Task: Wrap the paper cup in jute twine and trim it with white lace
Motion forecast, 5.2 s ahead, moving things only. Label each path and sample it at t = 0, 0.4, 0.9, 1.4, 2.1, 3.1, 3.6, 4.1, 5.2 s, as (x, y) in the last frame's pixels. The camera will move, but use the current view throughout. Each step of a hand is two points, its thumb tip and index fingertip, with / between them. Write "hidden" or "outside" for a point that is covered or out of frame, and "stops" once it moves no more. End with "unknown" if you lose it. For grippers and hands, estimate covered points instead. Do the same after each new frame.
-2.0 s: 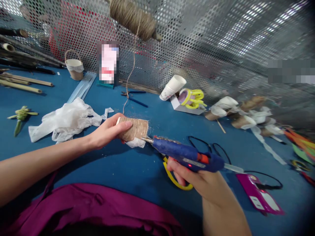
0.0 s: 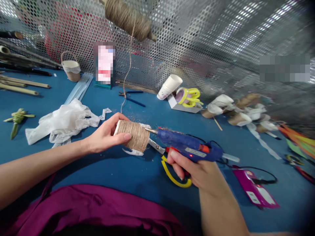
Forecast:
twine-wrapped paper cup with white lace: (132, 136) (129, 126) (129, 121) (132, 126) (143, 133) (139, 148) (136, 153) (137, 155) (133, 163)
blue hot glue gun: (190, 147) (192, 144) (174, 121) (166, 123) (169, 125) stops
left hand: (132, 135)/(129, 127) (129, 128)/(125, 118) (130, 125)/(128, 117) (127, 120)/(132, 121) (135, 146)/(134, 123) (137, 135)/(130, 135) (136, 141)/(135, 136) (136, 138)/(130, 135) (136, 147)/(131, 143)
right hand: (171, 151)/(172, 162) (176, 149)/(171, 154) (167, 124)/(170, 128) (164, 127)/(163, 121) (147, 143)/(143, 134) (144, 157)/(140, 152) (143, 160)/(142, 161) (146, 163)/(147, 166) (145, 176)/(148, 179)

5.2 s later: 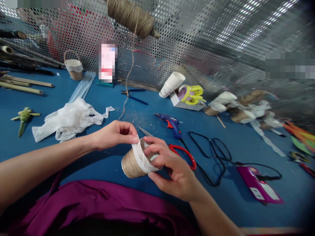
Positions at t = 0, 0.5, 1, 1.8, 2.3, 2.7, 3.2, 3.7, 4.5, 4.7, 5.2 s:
twine-wrapped paper cup with white lace: (139, 159) (138, 166) (135, 168) (134, 149) (137, 143) (137, 144) (136, 148) stops
left hand: (141, 144)/(136, 140) (141, 148)/(138, 141) (139, 147)/(145, 152) (146, 143)/(142, 135) (147, 155)/(141, 136) (147, 154)/(139, 138) (148, 153)/(140, 141) (148, 146)/(143, 143) (146, 134)/(147, 144) (145, 133)/(147, 145) (142, 130)/(147, 145)
right hand: (150, 171)/(154, 174) (149, 177)/(158, 181) (148, 180)/(153, 183) (144, 156)/(145, 159) (146, 151)/(146, 152) (152, 141)/(146, 143) (153, 139)/(149, 136) (153, 141)/(150, 137) (154, 143)/(148, 147) (157, 141)/(149, 144) (154, 143)/(150, 139)

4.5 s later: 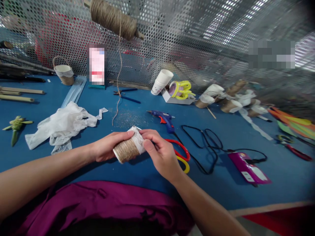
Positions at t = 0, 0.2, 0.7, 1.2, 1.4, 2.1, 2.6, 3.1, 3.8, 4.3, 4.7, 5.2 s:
twine-wrapped paper cup with white lace: (129, 146) (129, 146) (129, 145) (132, 141) (133, 141) (137, 141) (134, 142) (135, 144) (133, 133) (128, 126) stops
blue hot glue gun: (164, 118) (164, 118) (164, 118) (164, 118) (164, 118) (164, 118) (164, 118) (164, 118) (164, 118) (165, 117) (167, 112) (172, 126)
left hand: (137, 131)/(141, 140) (136, 130)/(141, 141) (133, 128)/(140, 141) (139, 144)/(138, 136) (143, 154)/(137, 135) (139, 163)/(141, 133) (133, 152)/(142, 139) (135, 152)/(142, 139) (134, 142)/(135, 119) (131, 141)/(128, 115) (133, 144)/(128, 123) (133, 143)/(131, 123)
right hand: (145, 139)/(141, 143) (148, 136)/(142, 140) (146, 139)/(142, 135) (143, 138)/(144, 128) (142, 139)/(144, 129) (146, 152)/(148, 127) (155, 143)/(151, 124) (146, 143)/(148, 125) (146, 137)/(140, 131) (163, 120)/(164, 120) (166, 120)/(167, 116) (157, 133)/(158, 141)

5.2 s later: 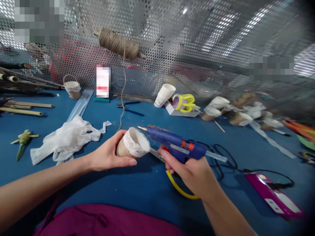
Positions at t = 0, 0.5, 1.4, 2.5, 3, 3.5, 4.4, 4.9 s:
twine-wrapped paper cup with white lace: (132, 144) (126, 146) (126, 146) (122, 139) (121, 137) (127, 148) (126, 146) (126, 145)
blue hot glue gun: (176, 144) (167, 148) (165, 149) (167, 149) (165, 145) (162, 141) (169, 146) (175, 141)
left hand: (135, 162)/(134, 138) (130, 162)/(129, 140) (130, 161)/(128, 140) (126, 154)/(123, 133) (125, 150)/(121, 130) (123, 162)/(136, 147) (126, 163)/(131, 141) (124, 162)/(131, 140)
right hand: (161, 151)/(163, 159) (167, 158)/(151, 155) (166, 158)/(150, 155) (163, 157)/(152, 158) unknown

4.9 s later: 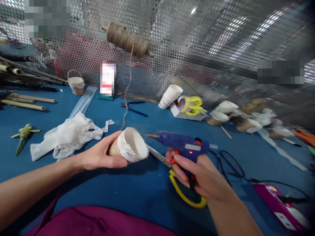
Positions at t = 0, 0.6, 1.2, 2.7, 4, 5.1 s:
blue hot glue gun: (183, 146) (168, 145) (178, 149) (167, 146) (175, 153) (182, 147)
left hand: (128, 165)/(134, 141) (132, 162)/(132, 133) (131, 161)/(131, 139) (133, 162)/(130, 132) (132, 164)/(131, 139) (132, 163)/(130, 131)
right hand: (170, 153)/(167, 160) (158, 152)/(154, 163) (165, 156)/(177, 178) (159, 152)/(155, 164) (163, 160)/(173, 178) (167, 152)/(165, 160)

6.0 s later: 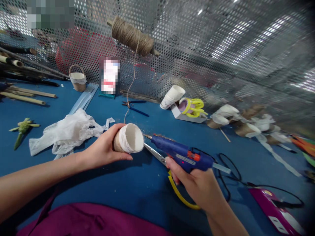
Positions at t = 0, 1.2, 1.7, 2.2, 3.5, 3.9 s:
twine-wrapped paper cup with white lace: (128, 139) (126, 134) (128, 138) (129, 140) (130, 148) (130, 150)
blue hot glue gun: (183, 155) (186, 152) (167, 146) (175, 149) (178, 152) (175, 155)
left hand: (131, 157)/(129, 128) (131, 152)/(128, 126) (136, 160)/(132, 129) (133, 159)/(131, 129) (131, 169)/(135, 139) (131, 172)/(136, 144)
right hand: (166, 160)/(171, 175) (170, 157)/(168, 168) (162, 151)/(156, 163) (160, 154)/(156, 163) (166, 158)/(164, 168) (165, 162)/(164, 171)

